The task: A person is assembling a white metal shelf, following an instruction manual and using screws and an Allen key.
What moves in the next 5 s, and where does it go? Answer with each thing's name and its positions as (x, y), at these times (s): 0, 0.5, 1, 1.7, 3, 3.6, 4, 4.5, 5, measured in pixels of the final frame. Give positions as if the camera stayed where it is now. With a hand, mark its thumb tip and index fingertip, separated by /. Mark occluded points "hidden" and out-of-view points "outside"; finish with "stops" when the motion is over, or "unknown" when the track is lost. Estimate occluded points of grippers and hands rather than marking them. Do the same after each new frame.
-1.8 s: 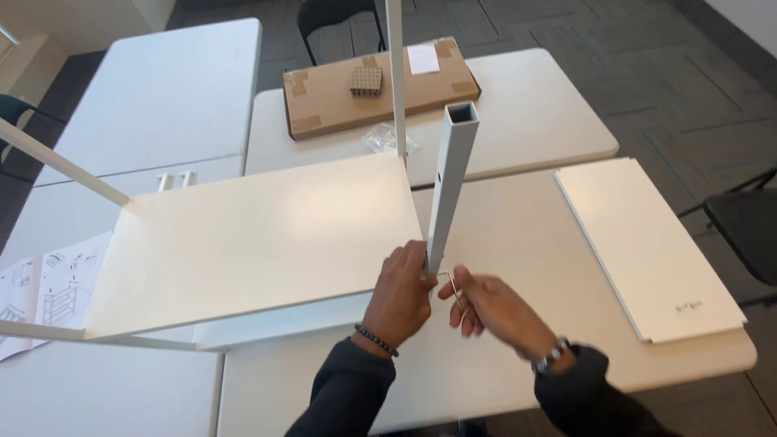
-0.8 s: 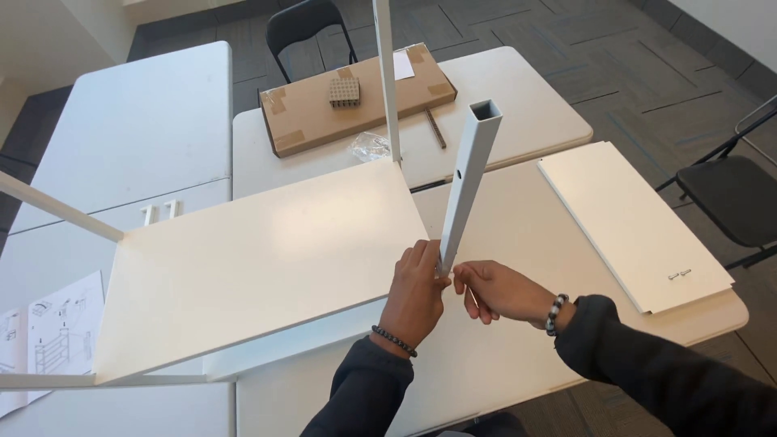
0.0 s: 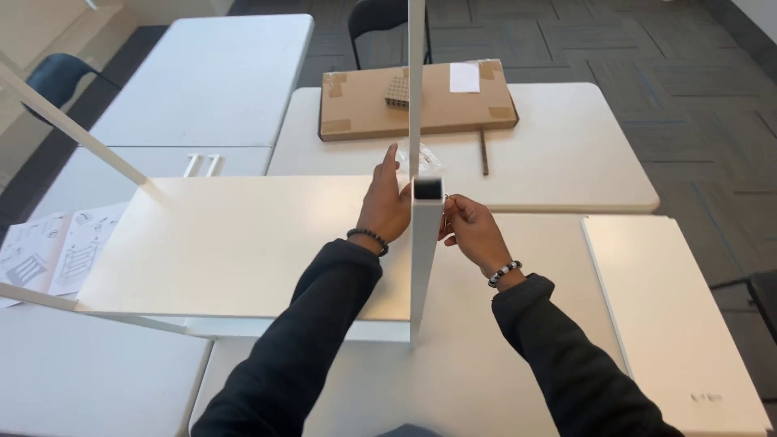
silver Allen key: (447, 198) (426, 186) (425, 184) (427, 186) (425, 182) (436, 213) (426, 185) (426, 193) (425, 200)
left hand: (412, 188)/(396, 146) (412, 156)/(415, 144) (413, 159)/(418, 149) stops
right hand: (444, 200)/(435, 215) (429, 183)/(419, 199) (428, 183)/(420, 200) (428, 187)/(420, 201) (429, 182)/(421, 197) (432, 192)/(422, 210) (430, 183)/(425, 190) (424, 178)/(423, 181) (422, 183)/(424, 186)

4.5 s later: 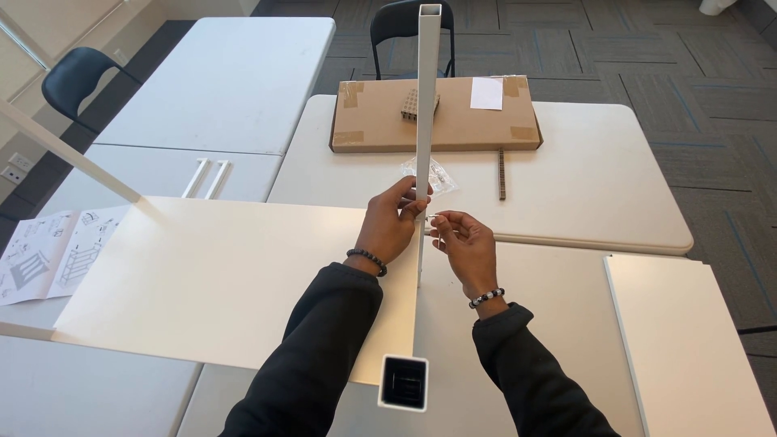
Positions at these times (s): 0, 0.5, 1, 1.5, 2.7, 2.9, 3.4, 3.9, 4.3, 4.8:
silver Allen key: (437, 231) (435, 238) (438, 232) (440, 201) (441, 203) (438, 206) (436, 212) (435, 223) stops
right hand: (435, 216)/(434, 217) (433, 220)/(436, 221) (438, 220)/(435, 217) (438, 210)/(443, 202) (447, 218)/(434, 208) (445, 216)/(432, 192) (436, 217)/(431, 211) (444, 215)/(435, 221) (436, 214)/(428, 215) (439, 217)/(431, 222)

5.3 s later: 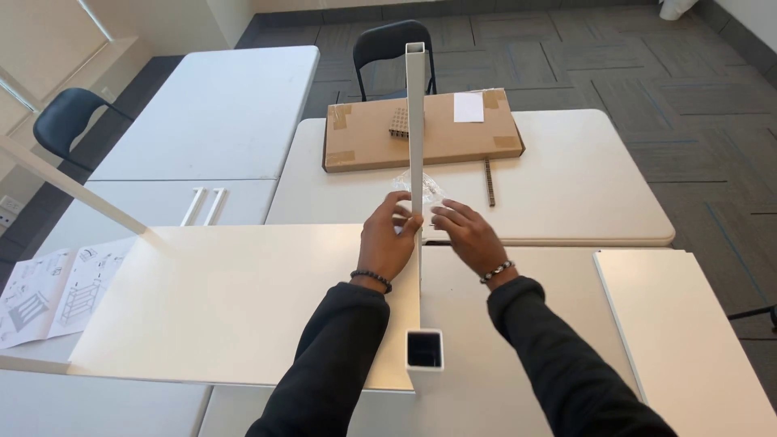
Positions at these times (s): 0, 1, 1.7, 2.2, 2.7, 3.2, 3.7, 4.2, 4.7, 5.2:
silver Allen key: (433, 218) outside outside (70, 387) (86, 363) (72, 371) (74, 380) (65, 397) (72, 338) (69, 350)
left hand: (420, 222)/(414, 202) outside outside (62, 381)/(76, 376) (75, 366)/(93, 360) (64, 373)/(79, 366) (75, 375)/(84, 367) (68, 371)/(88, 369) (60, 359)/(77, 349) (72, 355)/(80, 344)
right hand: (441, 226)/(433, 225) outside outside outside/(6, 346) (23, 366)/(28, 346) (25, 367)/(37, 345) (24, 366)/(43, 344) (32, 367)/(52, 346) stops

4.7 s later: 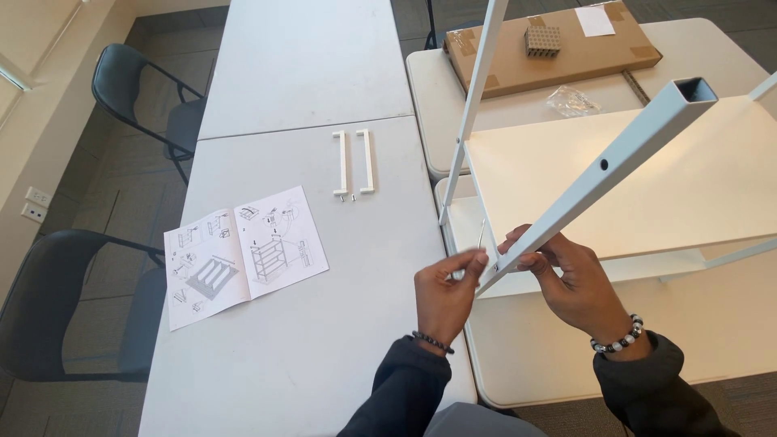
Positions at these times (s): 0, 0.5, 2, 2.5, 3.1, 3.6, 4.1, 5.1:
silver Allen key: (482, 235) (472, 250) (479, 271) (479, 273) (480, 281) (485, 267) (479, 242) (480, 265)
left hand: (486, 255)/(484, 247) (487, 252)/(482, 242) (486, 285)/(482, 271) (485, 286)/(485, 272) (487, 284)/(491, 271) (488, 273)/(486, 261) (484, 265)/(488, 245) (477, 268)/(471, 264)

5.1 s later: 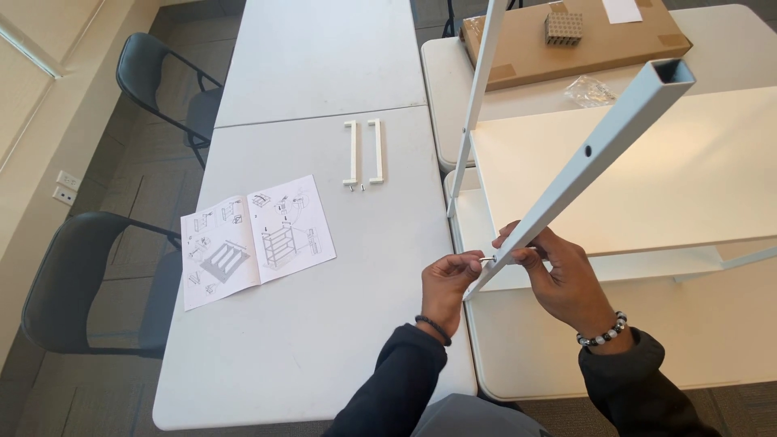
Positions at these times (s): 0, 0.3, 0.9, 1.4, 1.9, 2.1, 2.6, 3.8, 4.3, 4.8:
silver Allen key: (484, 260) (476, 241) (486, 259) (494, 258) (490, 278) (485, 266) (487, 264) (484, 285) (459, 149) (462, 135)
left hand: (481, 262)/(476, 258) (478, 238)/(471, 218) (498, 271)/(489, 248) (505, 272)/(492, 281) (477, 280)/(489, 281) (498, 274)/(486, 258) (505, 284)/(516, 260) (494, 278)/(490, 278) (463, 158)/(458, 147) (465, 143)/(458, 135)
right hand: (515, 245)/(503, 231) (516, 244)/(503, 230) (517, 250)/(504, 235) (516, 248)/(505, 234) (518, 248)/(506, 233) (517, 248)/(505, 234) (513, 244)/(499, 226) (502, 175)/(494, 167) (487, 130)/(483, 120) (489, 127)/(484, 125)

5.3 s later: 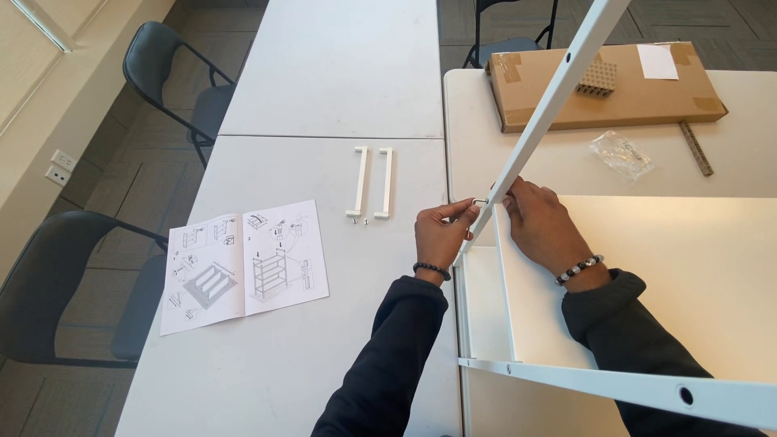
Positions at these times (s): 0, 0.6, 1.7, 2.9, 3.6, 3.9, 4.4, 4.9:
silver Allen key: (477, 203) (486, 199) (481, 202) (480, 180) (472, 190) (476, 182) (484, 191) (478, 185)
left hand: (478, 210)/(472, 200) (485, 205)/(478, 200) (482, 207)/(472, 201) (481, 194)/(475, 175) (487, 191)/(478, 198) (488, 194)/(485, 176) (485, 192)/(486, 185) (480, 204)/(489, 189)

